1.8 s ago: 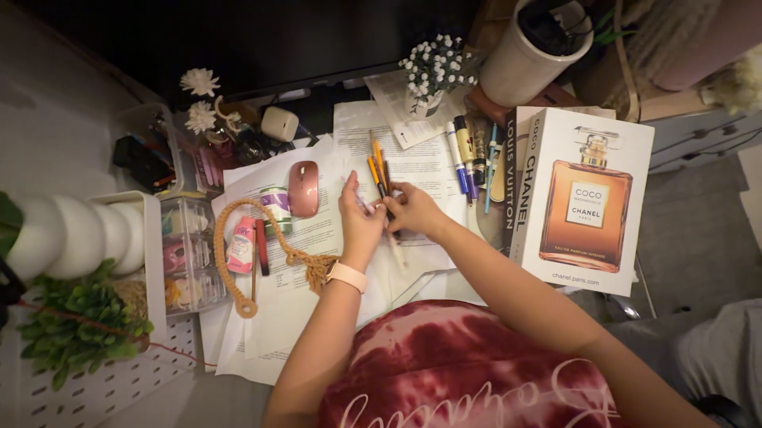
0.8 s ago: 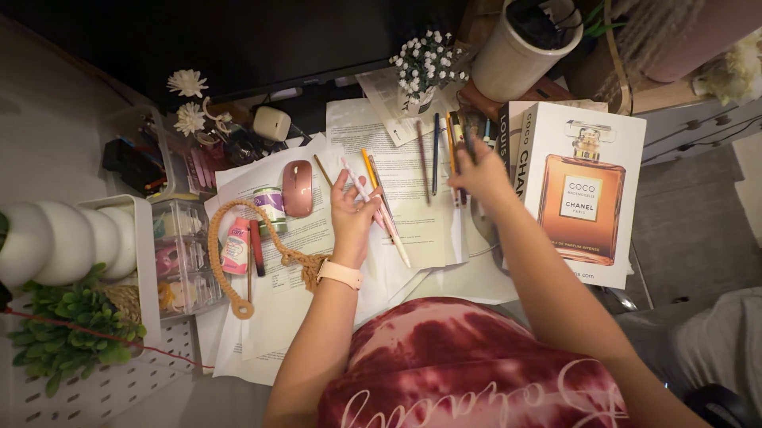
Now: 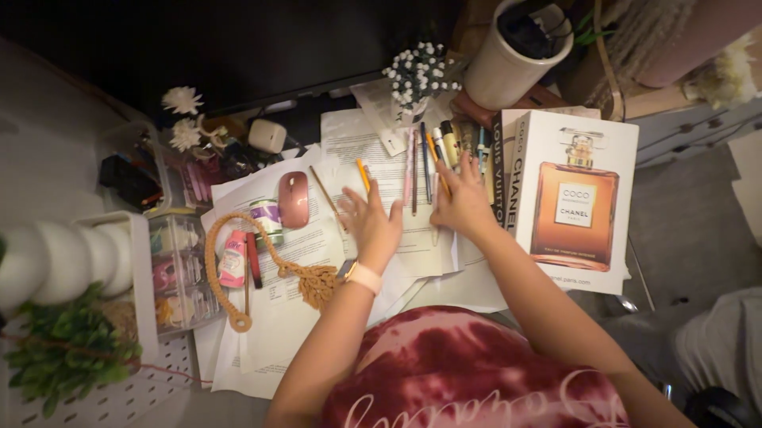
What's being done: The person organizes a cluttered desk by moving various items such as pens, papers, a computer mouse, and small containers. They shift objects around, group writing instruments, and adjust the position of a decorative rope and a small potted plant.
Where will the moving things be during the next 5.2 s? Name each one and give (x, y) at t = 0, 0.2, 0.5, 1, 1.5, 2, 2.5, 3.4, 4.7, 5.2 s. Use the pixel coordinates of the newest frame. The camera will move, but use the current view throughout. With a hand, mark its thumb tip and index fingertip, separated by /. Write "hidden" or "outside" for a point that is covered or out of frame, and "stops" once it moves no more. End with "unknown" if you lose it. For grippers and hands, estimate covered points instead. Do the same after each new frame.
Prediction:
pink computer mouse: (293, 200) (293, 200) (293, 200) (293, 200) (293, 200) (293, 200) (293, 200) (293, 200) (353, 162) (368, 129)
tan braided rope with tassel: (262, 235) (262, 235) (262, 235) (262, 235) (232, 245) (417, 124) stops
green bottle with purple label: (267, 221) (267, 221) (267, 221) (267, 221) (267, 221) (267, 221) (267, 221) (268, 211) (387, 181) (387, 181)
pink bottle: (232, 259) (232, 259) (232, 259) (232, 259) (232, 259) (226, 258) (249, 250) (401, 167) stops
rose gold makeup brush: (246, 285) (246, 285) (246, 285) (246, 285) (246, 285) (249, 269) (252, 252) (380, 258) stops
red lip pencil: (254, 259) (254, 259) (254, 259) (254, 259) (254, 259) (254, 259) (260, 245) (391, 186) hidden hidden
yellow pencil: (436, 160) (433, 154) (431, 153) (435, 167) (439, 184) (439, 184) hidden hidden hidden hidden
orange pen: (363, 176) (389, 179) (430, 183) (433, 170) (436, 156) (436, 156) (436, 156) hidden hidden hidden
pale pink pen: (408, 166) (411, 156) (405, 156) (417, 163) (429, 170) (429, 170) hidden hidden hidden hidden
left hand: (406, 201)/(379, 180) (426, 209)/(414, 180) (429, 211)/(426, 179) (419, 199)/(407, 169) (320, 272)/(309, 241) (273, 280)/(230, 269) (273, 258)/(242, 263) (302, 225)/(266, 205) (371, 176)/(337, 156) (385, 139)/(357, 119)
right hand: (437, 199)/(437, 163) (432, 196)/(432, 165) (431, 202)/(438, 155) (437, 189)/(430, 159) (381, 216)/(368, 195) (429, 155)/(431, 129) (392, 209)/(382, 182) (403, 216)/(394, 176) (424, 196)/(412, 182) (472, 189)/(460, 179)

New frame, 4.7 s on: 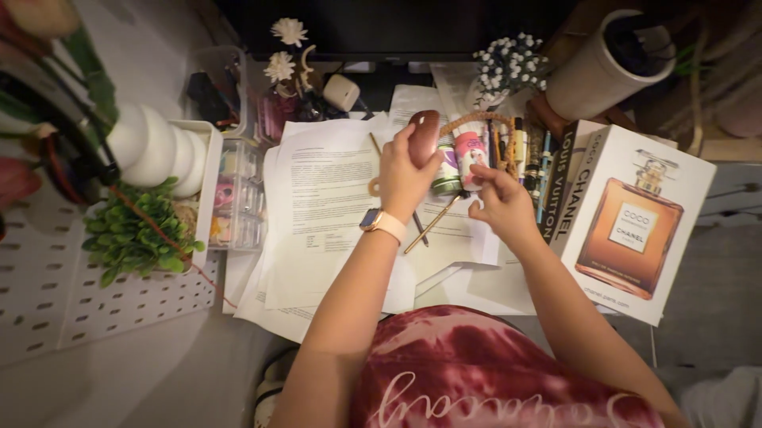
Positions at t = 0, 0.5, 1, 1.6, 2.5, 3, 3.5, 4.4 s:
pink computer mouse: (424, 136) (440, 111) (422, 112) stops
tan braided rope with tassel: (482, 117) (482, 117) (482, 117) (482, 116) (500, 147) stops
dark brown cosmetic pencil: (420, 229) (420, 229) (420, 229) (420, 229) (420, 229) (420, 229) (420, 229) (391, 169)
left hand: (435, 154)/(408, 127) (455, 124)/(432, 99) (366, 215)/(357, 208) (343, 232)/(340, 228) (398, 232)/(374, 195) (313, 250)/(273, 238) (393, 241)/(383, 211) (388, 207)/(392, 190)
right hand: (483, 186)/(473, 170) (531, 191)/(521, 180) (452, 197)/(440, 187) (383, 193)/(369, 181) (450, 209)/(437, 176) (401, 230)/(389, 199) (457, 178)/(444, 167) (467, 184)/(454, 177)

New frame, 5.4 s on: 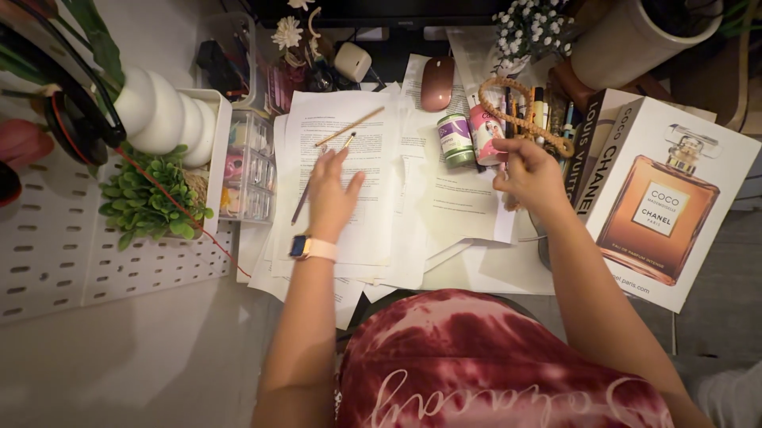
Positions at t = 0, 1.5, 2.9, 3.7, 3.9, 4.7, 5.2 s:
green bottle with purple label: (456, 140) (370, 85) (367, 94) stops
pink bottle: (487, 134) (490, 115) (429, 117) (435, 131) (435, 131) (367, 135) (363, 131)
small pot of white flowers: (527, 32) (527, 32) (527, 32) (483, 40) (345, 120) (288, 139) (288, 139)
rose gold makeup brush: (337, 155) (324, 165) stops
yellow pencil: hidden hidden (542, 94) (523, 101) stops
left hand: (365, 178)/(349, 152) (398, 124)/(388, 81) (468, 185)/(460, 142) (447, 197)/(449, 151) (450, 185)/(450, 153) (342, 134)/(335, 111) (254, 63)/(240, 29)
right hand: (506, 155)/(496, 147) (475, 160)/(492, 118) (536, 100)/(555, 75) (448, 113)/(473, 82) (359, 178)/(347, 145) (427, 132)/(424, 111) (409, 147)/(402, 132)

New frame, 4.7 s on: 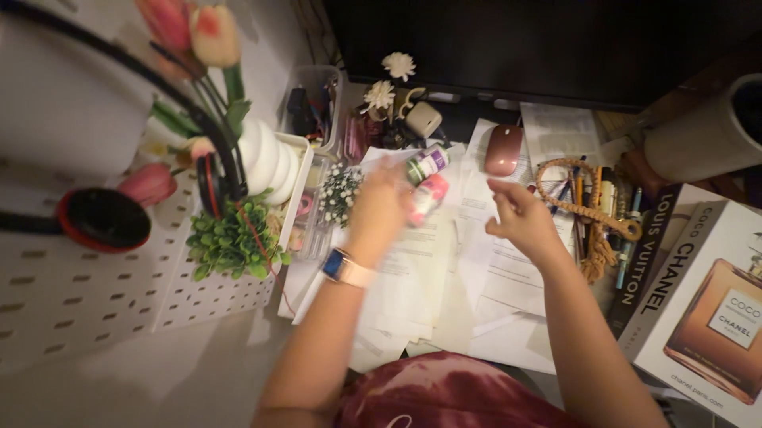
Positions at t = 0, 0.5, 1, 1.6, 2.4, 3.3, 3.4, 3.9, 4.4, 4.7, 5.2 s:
tan braided rope with tassel: (583, 209) (583, 209) (583, 209) (583, 209) (583, 209) (583, 209) (583, 209) (581, 252) (544, 256) (538, 222) (546, 212)
pack of pink clips: (358, 137) (358, 137) (355, 129) (404, 156) (497, 208) (476, 227) (484, 228) (538, 234) (635, 245) stops
yellow pencil: (581, 189) (581, 189) (581, 189) (581, 189) (581, 189) (581, 189) (581, 189) hidden hidden hidden (567, 206)
white marker with purple cap: hidden hidden hidden hidden hidden hidden hidden hidden (603, 196) (641, 187) (641, 187)
yellow highlighter with black cap: (606, 194) (606, 194) (606, 194) (606, 194) (606, 194) (606, 194) (606, 194) (558, 213) (573, 231) stops
dark cosmetic tube: hidden hidden hidden hidden hidden hidden hidden hidden (578, 178) (602, 155) (602, 155)
teal pen: (627, 238) (627, 238) (627, 238) (627, 238) (627, 238) (627, 238) (626, 240) (617, 254) (608, 269) (625, 203) (668, 204)
printed paper sheets: (506, 250) (506, 250) (506, 250) (506, 250) (506, 250) (506, 250) (506, 250) (506, 250) (523, 288) (514, 250) (523, 234)
left hand: (406, 195)/(402, 173) (334, 119)/(329, 89) (345, 127)/(345, 110) (352, 127)/(356, 130) (464, 216)/(463, 199) (478, 260)/(464, 213) (495, 269)/(484, 221) (562, 228)/(546, 176) (527, 314)/(574, 269) (503, 243)/(520, 222) (512, 239)/(513, 206)
right hand: (489, 206)/(487, 184) (466, 215)/(460, 199) (458, 206)/(451, 197) (459, 207)/(452, 197) (518, 227)/(511, 214) (561, 235)/(575, 202) (575, 226)/(604, 195) (572, 217)/(595, 196) (565, 221)/(565, 184) (629, 214)/(620, 197) (625, 231)/(623, 210)

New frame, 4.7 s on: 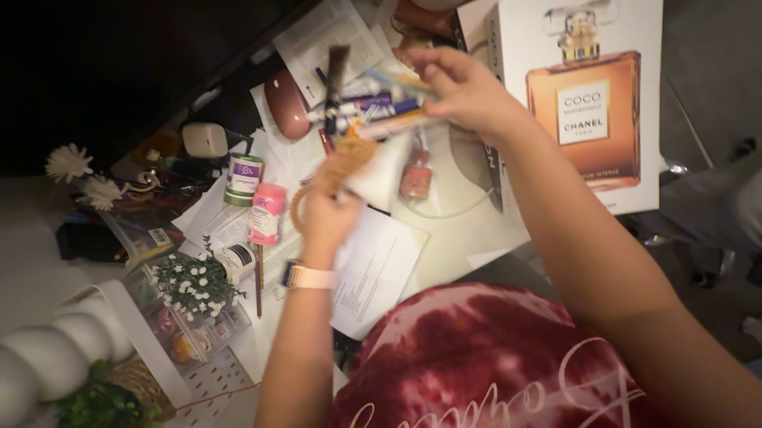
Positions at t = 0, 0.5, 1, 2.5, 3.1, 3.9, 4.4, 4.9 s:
tan braided rope with tassel: (336, 172) (326, 159) (374, 187) stops
Chanel perfume book: (581, 109) (581, 109) (556, 107) (553, 154) stops
Louis Vuitton book: (479, 48) (479, 48) (479, 48) (456, 83) (419, 184) stops
cream ceramic cylinder pot: outside outside outside outside outside outside outside (402, 45)
black drawstring pouch: outside outside outside outside outside outside (318, 130) (318, 130)
yellow pencil: hidden (366, 118) (368, 153) stops
teal pen: (399, 80) (415, 61) (437, 35) (437, 35) (437, 35) hidden hidden hidden
printed paper sheets: (375, 184) (362, 171) (353, 161) (353, 161) (353, 161) hidden hidden hidden
left hand: (357, 190)/(354, 160) (358, 183)/(336, 150) (484, 176)/(446, 121) (481, 176)/(460, 168) (437, 95)/(426, 77) outside (406, 59)/(396, 40) (334, 115)/(351, 105)
right hand: (421, 80)/(408, 63) (427, 101)/(416, 78) (600, 55)/(631, 10) (542, 19)/outside outside (489, 17)/outside (489, 58)/(486, 25) (452, 118)/(439, 88)

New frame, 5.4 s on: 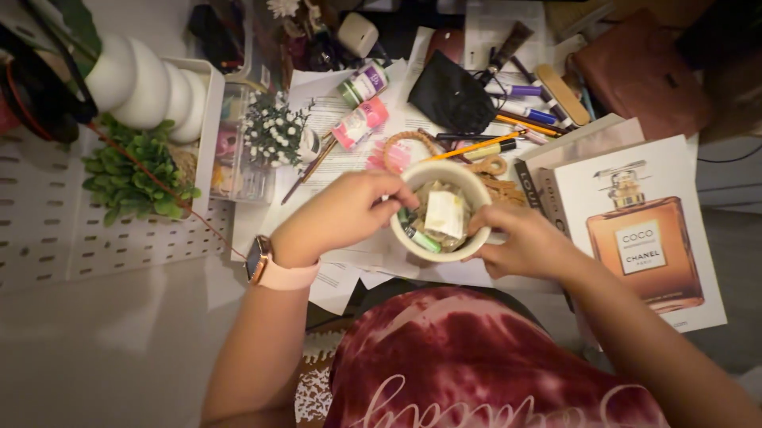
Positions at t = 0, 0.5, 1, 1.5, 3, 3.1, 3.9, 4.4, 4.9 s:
cream ceramic cylinder pot: (441, 212) (436, 224) (429, 229) (507, 282) (484, 245) (482, 246) (490, 245) stops
small white packet: (444, 214) (444, 214) (444, 214) (444, 214) (511, 233) (512, 231) (539, 219) (541, 216) (546, 217)
left hand: (398, 208)/(413, 203) (407, 233)/(411, 219) (401, 231)/(404, 208) (463, 277)/(472, 252) (465, 249)/(461, 245) (471, 246)/(468, 241) (480, 251)/(477, 243) (475, 249)/(475, 242) (464, 244)/(462, 242)
right hand: (473, 249)/(473, 230) (469, 258)/(463, 234) (457, 236)/(471, 201) (533, 284)/(541, 256) (524, 226)/(525, 210) (518, 230)/(518, 209) (545, 216)/(545, 198) (547, 216)/(548, 194) (552, 213)/(553, 196)

